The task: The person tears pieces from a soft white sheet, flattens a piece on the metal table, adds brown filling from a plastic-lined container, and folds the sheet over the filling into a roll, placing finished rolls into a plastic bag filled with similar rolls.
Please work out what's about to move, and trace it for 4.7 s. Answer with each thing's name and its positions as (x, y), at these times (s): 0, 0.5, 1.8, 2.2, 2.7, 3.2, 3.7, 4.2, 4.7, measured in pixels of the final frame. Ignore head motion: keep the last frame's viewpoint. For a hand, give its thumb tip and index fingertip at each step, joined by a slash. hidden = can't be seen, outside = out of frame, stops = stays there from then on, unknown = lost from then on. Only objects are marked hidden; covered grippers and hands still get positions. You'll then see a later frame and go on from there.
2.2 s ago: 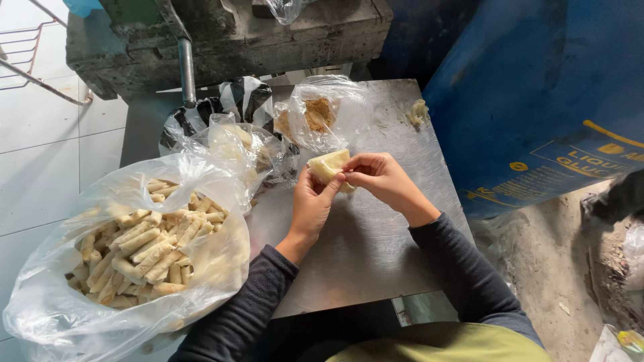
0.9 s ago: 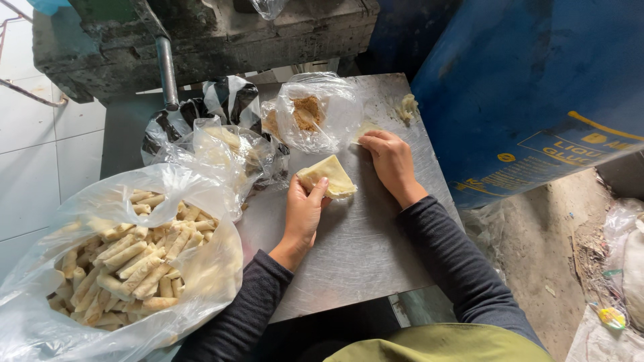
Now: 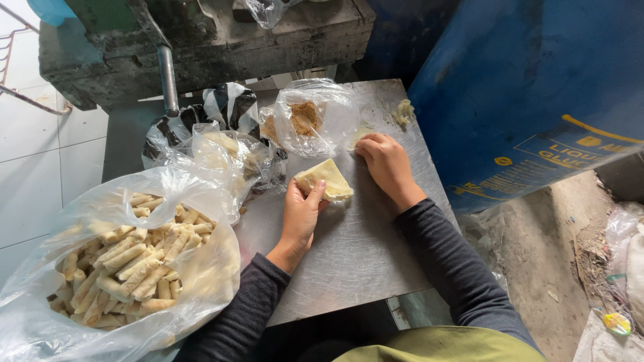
thin pale pastry wrapper: hidden hidden hidden hidden (375, 138) (400, 121) (364, 140) (363, 141) (371, 141)
right hand: (360, 150)/(357, 145) (355, 153)/(355, 149) (335, 198)/(339, 182) (335, 178)/(330, 173) (390, 128)/(383, 124) (398, 114)/(396, 110) (370, 144)/(366, 145) (365, 152)/(363, 147) (329, 182)/(335, 167)

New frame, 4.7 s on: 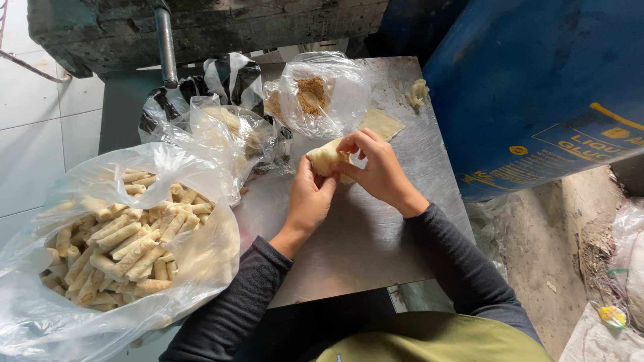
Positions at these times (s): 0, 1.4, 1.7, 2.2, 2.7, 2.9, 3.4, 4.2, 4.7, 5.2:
left hand: (336, 173)/(328, 159) (325, 162)/(322, 152) (326, 163)/(323, 153) (325, 163)/(323, 153) (331, 165)/(325, 155) (336, 166)/(324, 161) (322, 161)/(318, 157) (302, 154)/(326, 152) (332, 166)/(326, 156) (332, 164)/(322, 156)
right hand: (335, 165)/(342, 150) (380, 134)/(376, 130) (373, 136)/(374, 131) (365, 136)/(373, 126) (344, 159)/(344, 156) (341, 166)/(341, 161) (396, 123)/(390, 121) (346, 177)/(352, 155) (347, 163)/(344, 160) (364, 145)/(358, 145)

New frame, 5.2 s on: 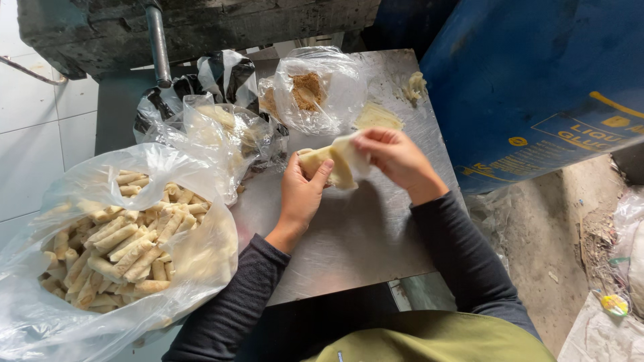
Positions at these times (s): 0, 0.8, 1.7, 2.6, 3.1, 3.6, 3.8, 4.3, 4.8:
thin pale pastry wrapper: (351, 152) (374, 123) (380, 125) (380, 125) (380, 125) (380, 125) hidden hidden hidden
thin pale pastry wrapper: hidden hidden hidden hidden hidden (412, 96) (374, 125) stops
left hand: (330, 160)/(320, 153) (322, 158)/(316, 151) (333, 167)/(330, 150) (334, 163)/(329, 150) (327, 158)/(320, 153) (311, 151)/(314, 151) (312, 152)/(315, 150) (314, 153)/(317, 150) (306, 150)/(323, 150)
right hand: (362, 140)/(355, 141) (387, 138)/(382, 135) (337, 172)/(341, 158) (342, 165)/(342, 161) (333, 168)/(337, 156) (408, 99)/(408, 96) (387, 135)/(382, 130) (384, 143)/(382, 139) (361, 163)/(367, 139)

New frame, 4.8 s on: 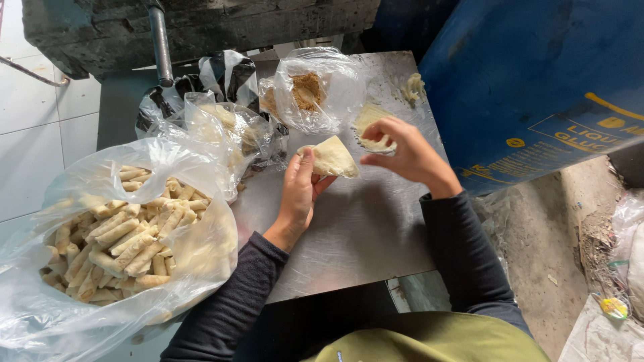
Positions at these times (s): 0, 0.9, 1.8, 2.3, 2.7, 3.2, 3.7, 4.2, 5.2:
thin pale pastry wrapper: hidden (339, 161) (395, 116) (375, 125) stops
left hand: (305, 150)/(322, 150) (327, 158)/(321, 154) (314, 150)/(313, 148) (316, 151)/(314, 147) (317, 153)/(314, 148) (340, 169)/(329, 146) (344, 172)/(335, 148) (333, 164)/(324, 154) (316, 155)/(312, 150)
right hand: (360, 163)/(366, 140) (342, 159)/(337, 151) (406, 113)/(404, 100) (390, 144)/(387, 142) (387, 152)/(384, 147) (346, 171)/(345, 150) (350, 162)/(346, 155) (341, 160)/(338, 155) (429, 123)/(421, 117)

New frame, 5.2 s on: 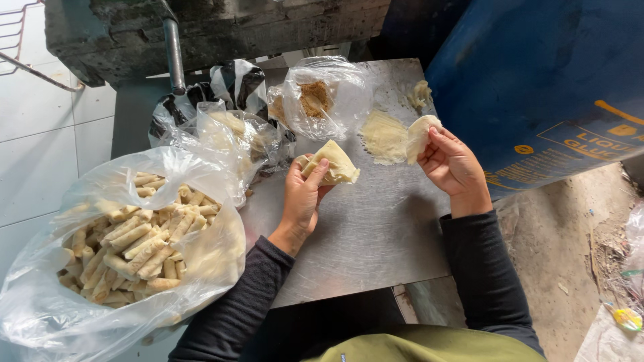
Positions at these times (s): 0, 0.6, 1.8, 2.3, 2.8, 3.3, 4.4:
stack of pale pastry wrappers: (331, 165) (331, 165) (337, 168) (339, 169) (340, 178) (337, 170) (345, 170)
thin pale pastry wrapper: (421, 137) (419, 139) (390, 137) (390, 137) (390, 137) hidden hidden
thin pale pastry wrapper: hidden hidden hidden hidden (356, 169) (389, 147) (393, 138)
left hand: (323, 161)/(319, 156) (321, 162)/(318, 156) (333, 165)/(328, 159) (344, 171)/(339, 165) (345, 172)/(338, 170) (332, 164)/(328, 161) (345, 175)/(347, 160)
right hand: (435, 129)/(428, 123) (435, 131)/(425, 127) (362, 180)/(368, 158) (349, 188)/(359, 169) (360, 178)/(356, 169) (401, 153)/(395, 149) (367, 164)/(364, 162)

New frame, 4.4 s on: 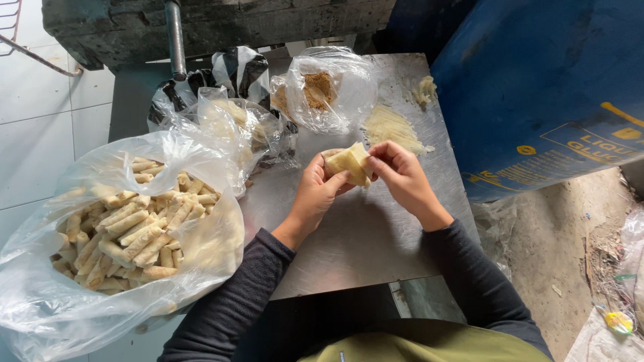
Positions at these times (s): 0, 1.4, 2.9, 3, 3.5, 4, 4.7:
stack of pale pastry wrappers: (346, 165) (339, 163) (338, 170) (337, 170) (358, 184) (348, 157) (345, 161)
thin pale pastry wrapper: (360, 161) (393, 145) (398, 139) stops
thin pale pastry wrapper: hidden hidden (369, 160) (376, 157) (311, 133) (280, 144) (280, 144)
left hand: (346, 170)/(348, 155) (332, 157)/(331, 153) (341, 161)/(336, 157) (338, 160)/(334, 157) (358, 173)/(359, 170) (355, 172)/(352, 145) (349, 167)/(347, 147)
right hand: (369, 159)/(365, 158) (406, 160)/(401, 155) (373, 156)/(363, 154) (389, 146)/(381, 146) (332, 131)/(320, 117) (362, 176)/(365, 163) (364, 168)/(359, 166)

